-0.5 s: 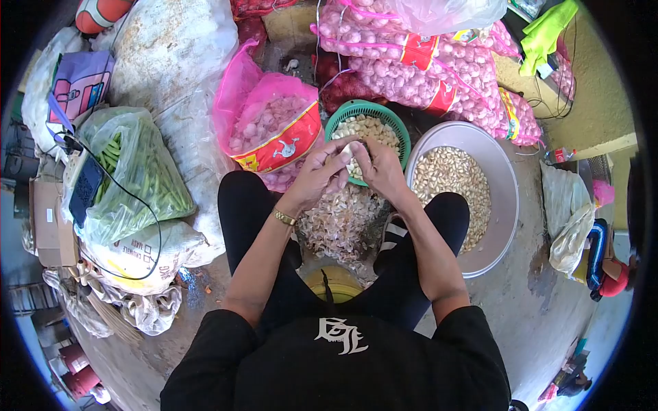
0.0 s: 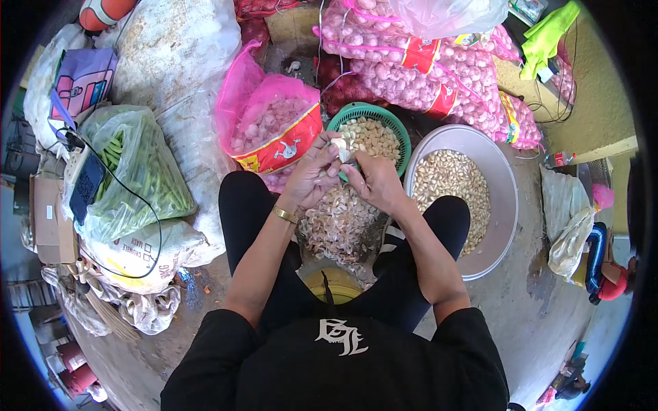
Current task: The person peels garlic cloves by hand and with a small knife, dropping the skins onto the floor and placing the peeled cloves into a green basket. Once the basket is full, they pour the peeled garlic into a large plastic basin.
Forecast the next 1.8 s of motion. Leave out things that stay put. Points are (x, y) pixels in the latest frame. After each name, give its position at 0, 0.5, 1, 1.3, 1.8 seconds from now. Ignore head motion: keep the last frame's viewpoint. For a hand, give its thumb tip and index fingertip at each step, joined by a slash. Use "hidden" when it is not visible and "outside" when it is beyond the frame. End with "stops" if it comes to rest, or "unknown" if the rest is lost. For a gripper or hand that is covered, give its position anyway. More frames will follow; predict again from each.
white garlic clove: (339, 145) (326, 134) (339, 137) stops
small knife with yellow-green handle: (355, 164) (352, 182) (368, 154) (370, 152) (372, 148)
left hand: (332, 145)/(337, 137) (319, 138)/(327, 125) (334, 141)/(342, 134) stops
right hand: (342, 170)/(354, 165) (336, 196)/(349, 182) (350, 147)/(349, 141) stops

